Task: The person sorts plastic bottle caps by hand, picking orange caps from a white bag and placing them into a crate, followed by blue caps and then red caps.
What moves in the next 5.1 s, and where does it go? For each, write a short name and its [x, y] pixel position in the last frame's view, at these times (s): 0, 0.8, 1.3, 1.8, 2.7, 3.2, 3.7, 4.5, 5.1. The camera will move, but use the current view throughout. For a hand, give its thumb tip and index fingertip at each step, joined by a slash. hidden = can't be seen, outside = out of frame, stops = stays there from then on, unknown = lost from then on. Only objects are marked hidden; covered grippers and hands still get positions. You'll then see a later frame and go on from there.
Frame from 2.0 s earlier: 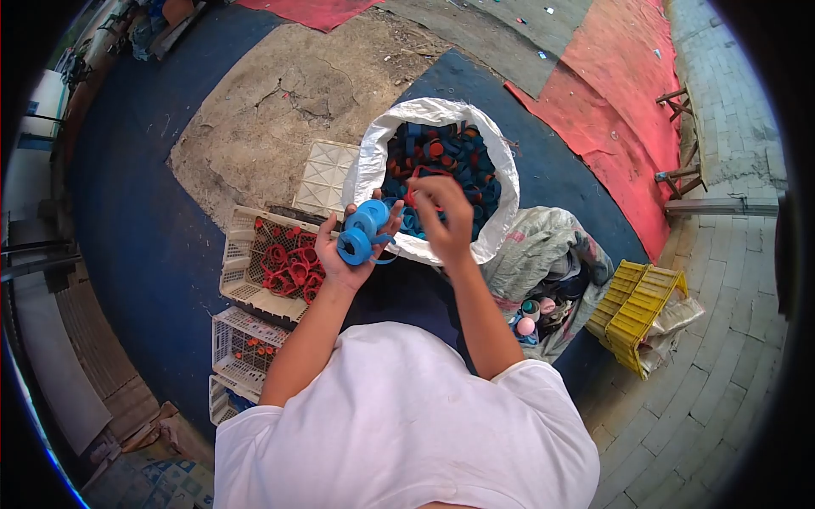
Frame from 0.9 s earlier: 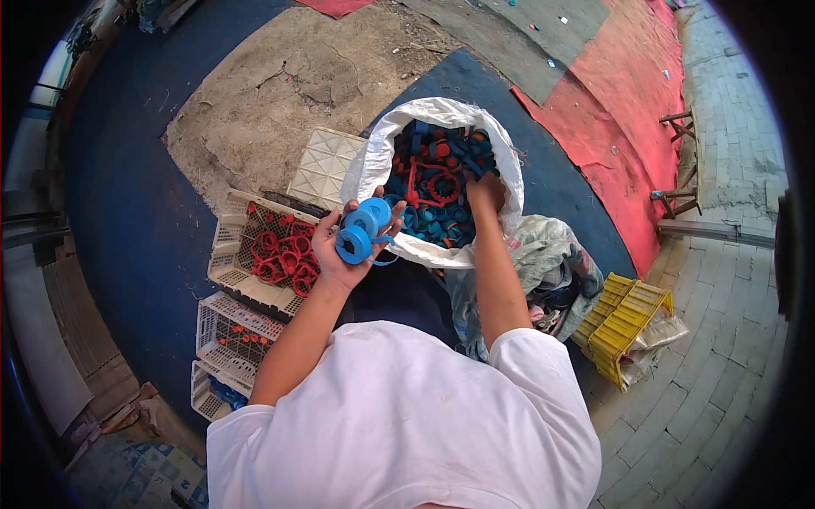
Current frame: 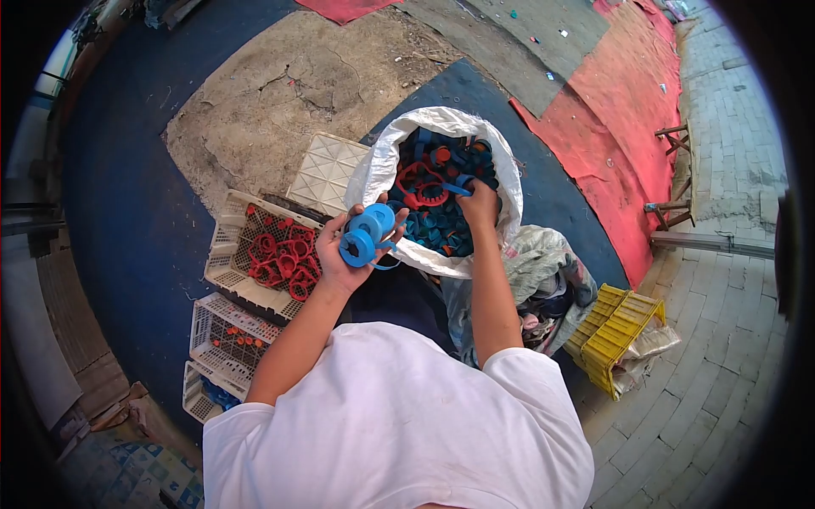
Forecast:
bunch of blue bottle caps: [365, 234] [367, 224] [364, 222] [364, 221] [348, 259] [303, 345] [305, 452] [270, 468] [249, 461]
blue cap with loop strap: [463, 188] [399, 235] [395, 223] [393, 219] [366, 238] [304, 323] [294, 444] [258, 461] [242, 454]
left hand: [342, 211]/[358, 207] [341, 199]/[371, 176] [339, 199]/[369, 176] [336, 201]/[366, 177] [305, 253]/[330, 219] [272, 353]/[276, 326] [290, 460]/[282, 449] [267, 476]/[258, 466] [250, 469]/[243, 462]
right hand: [455, 195]/[467, 190] [405, 244]/[405, 227] [411, 219]/[416, 205] [391, 223]/[404, 196] [387, 234]/[378, 209] [313, 317]/[302, 298] [294, 441]/[282, 429] [256, 462]/[250, 454] [235, 457]/[237, 447]

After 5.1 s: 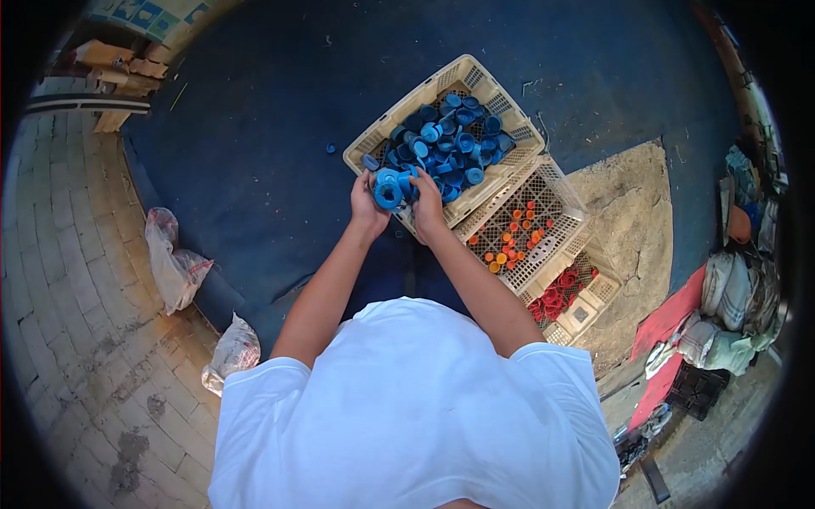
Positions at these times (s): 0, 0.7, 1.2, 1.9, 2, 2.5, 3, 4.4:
bunch of blue bottle caps: [390, 190] [378, 160] hidden hidden hidden hidden hidden hidden
left hand: [365, 173]/[386, 168] [347, 151]/[365, 155] [364, 146]/[379, 149] [456, 237]/[462, 246] [464, 265]/[469, 274] [494, 392]/[493, 397] [519, 416]/[517, 420] [573, 448]/[566, 447]
right hand: [413, 177]/[415, 168] [407, 155]/[405, 156] [441, 196]/[437, 196] [474, 320]/[476, 312] [474, 342]/[476, 334] [451, 429]/[454, 424] [480, 442]/[483, 437] [565, 428]/[576, 426]

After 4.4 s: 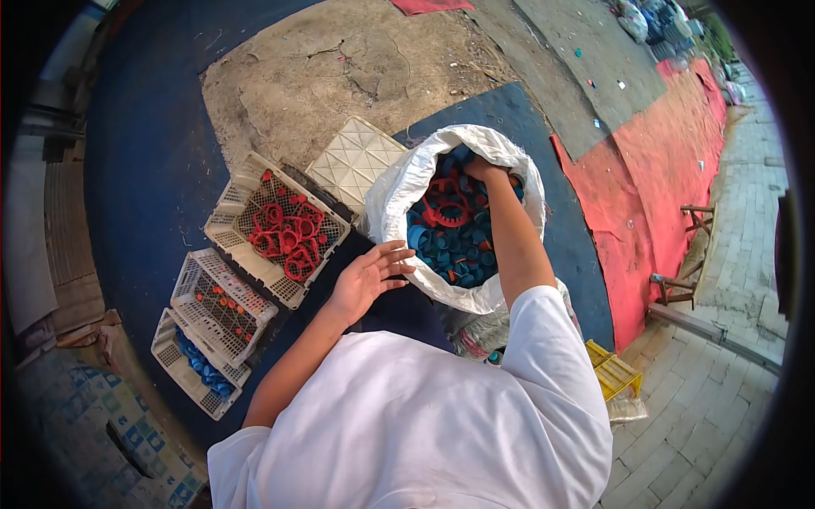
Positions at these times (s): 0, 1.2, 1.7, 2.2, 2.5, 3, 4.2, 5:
blue flip-top bottle cap: hidden [490, 225] [479, 234] [459, 244] [450, 240] [441, 239] [430, 230] [423, 229]
left hand: [376, 250]/[404, 243] [411, 225]/[434, 229] [455, 217]/[465, 226] [450, 211]/[468, 224] [436, 200]/[462, 212] [431, 196]/[458, 209] [422, 198]/[450, 198] [405, 193]/[436, 199]
right hand: [469, 163]/[471, 136] [499, 208]/[501, 208] [500, 224]/[482, 221] [475, 232]/[480, 221] [456, 231]/[469, 221] [442, 226]/[465, 220] [524, 233]/[497, 219] [481, 190]/[482, 189]

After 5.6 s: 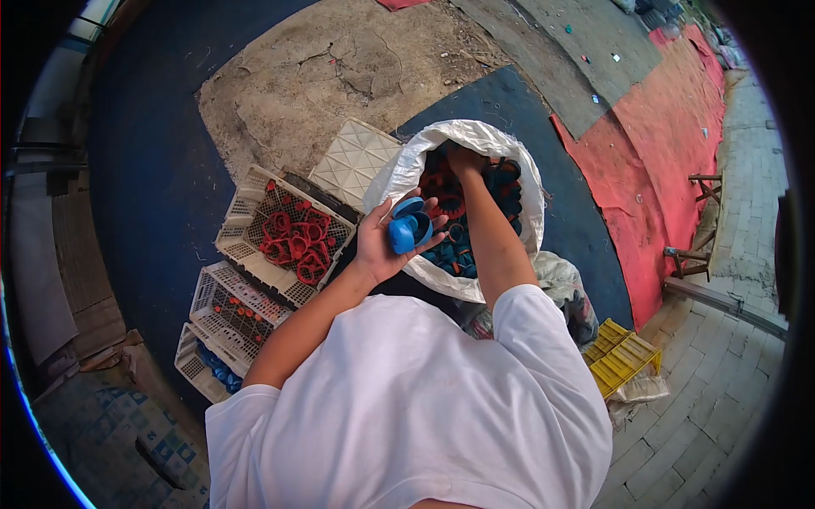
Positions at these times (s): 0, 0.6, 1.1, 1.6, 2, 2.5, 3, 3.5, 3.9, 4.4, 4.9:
blue flip-top bottle cap: [407, 228] [401, 230] [395, 223] [409, 215] [407, 217] [391, 219] [330, 248] [262, 347] [252, 410] [241, 443] [211, 415]
light blue cap with picture: hidden hidden [480, 186] [461, 229] [432, 218] [422, 223] [364, 241] [273, 317] [243, 389] [228, 433] [200, 404]
left hand: [388, 197]/[419, 190] [382, 204]/[412, 194] [376, 198]/[406, 188] [390, 188]/[423, 184] [387, 188]/[421, 180] [365, 192]/[402, 174] [297, 230]/[323, 208] [239, 353]/[242, 328] [235, 415]/[233, 399] [232, 449]/[226, 435] [204, 417]/[202, 408]
right hand: [444, 140]/[461, 128] [440, 156]/[466, 132] [494, 179]/[469, 187] [488, 206]/[463, 216] [468, 206]/[445, 197] [455, 217]/[454, 188] [379, 226]/[379, 203] [265, 329]/[266, 302] [238, 395]/[237, 379] [221, 437]/[225, 427] [194, 409]/[199, 398]

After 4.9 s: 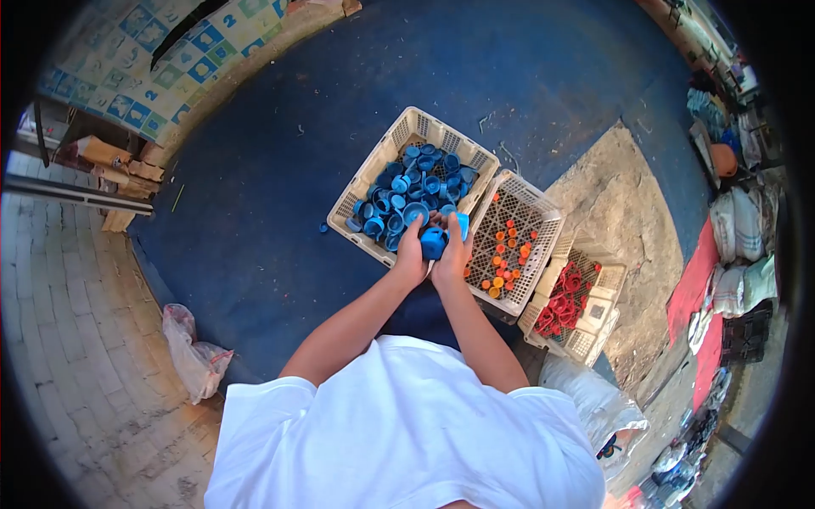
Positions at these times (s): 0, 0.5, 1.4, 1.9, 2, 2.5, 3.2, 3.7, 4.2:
blue flip-top bottle cap: [429, 237] [427, 182] hidden hidden hidden hidden hidden hidden hidden
light blue cap with picture: [458, 225] [449, 169] hidden hidden hidden hidden hidden hidden hidden
left hand: [418, 217]/[434, 215] [422, 160]/[433, 167] [390, 169]/[401, 179] [374, 150]/[398, 169] [384, 154]/[412, 175] [424, 178]/[443, 193] [511, 346]/[517, 359] [556, 397]/[556, 404] [608, 409]/[606, 416]
right hand: [453, 216]/[456, 216] [438, 160]/[454, 170] [418, 182]/[418, 181] [403, 173]/[407, 166] [376, 171]/[388, 157] [447, 201]/[435, 190] [506, 403]/[508, 390] [529, 445]/[529, 436] [552, 456]/[551, 454]

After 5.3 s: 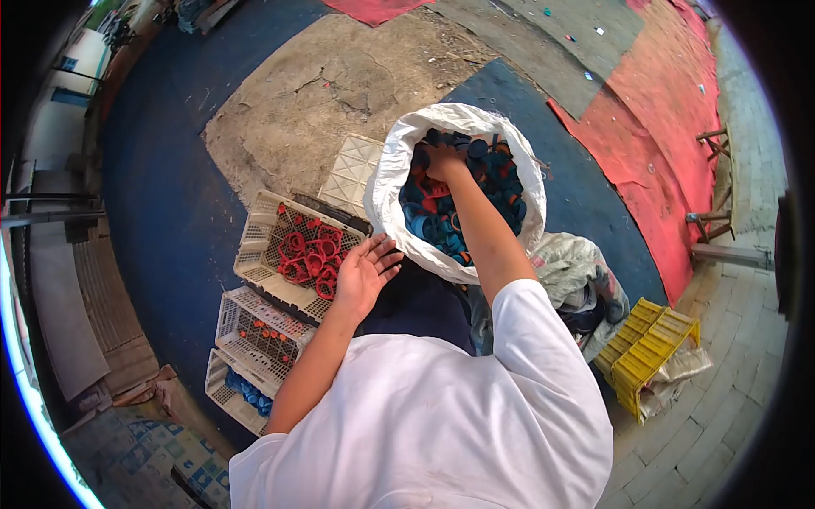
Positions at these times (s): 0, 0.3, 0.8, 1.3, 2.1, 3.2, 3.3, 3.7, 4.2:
round blue bottle cap: hidden hidden hidden [468, 167] [395, 268] [410, 265] [418, 259] [409, 263] [396, 279]
blue cap with center hole: hidden hidden hidden hidden hidden [471, 198] [478, 204] [402, 270] [376, 286]
left hand: [365, 242]/[385, 237] [363, 244]/[381, 239] [363, 247]/[380, 242] [379, 248]/[386, 241] [383, 241]/[395, 242] [392, 242]/[409, 227] [399, 237]/[416, 223] [376, 233]/[418, 218] [351, 264]/[378, 245]
right hand: [429, 169]/[425, 148] [434, 165]/[434, 142] [454, 152]/[451, 133] [474, 167]/[472, 153] [430, 204]/[434, 196] [468, 213]/[472, 180] [475, 219]/[484, 183] [411, 296]/[406, 261] [414, 223]/[401, 203]

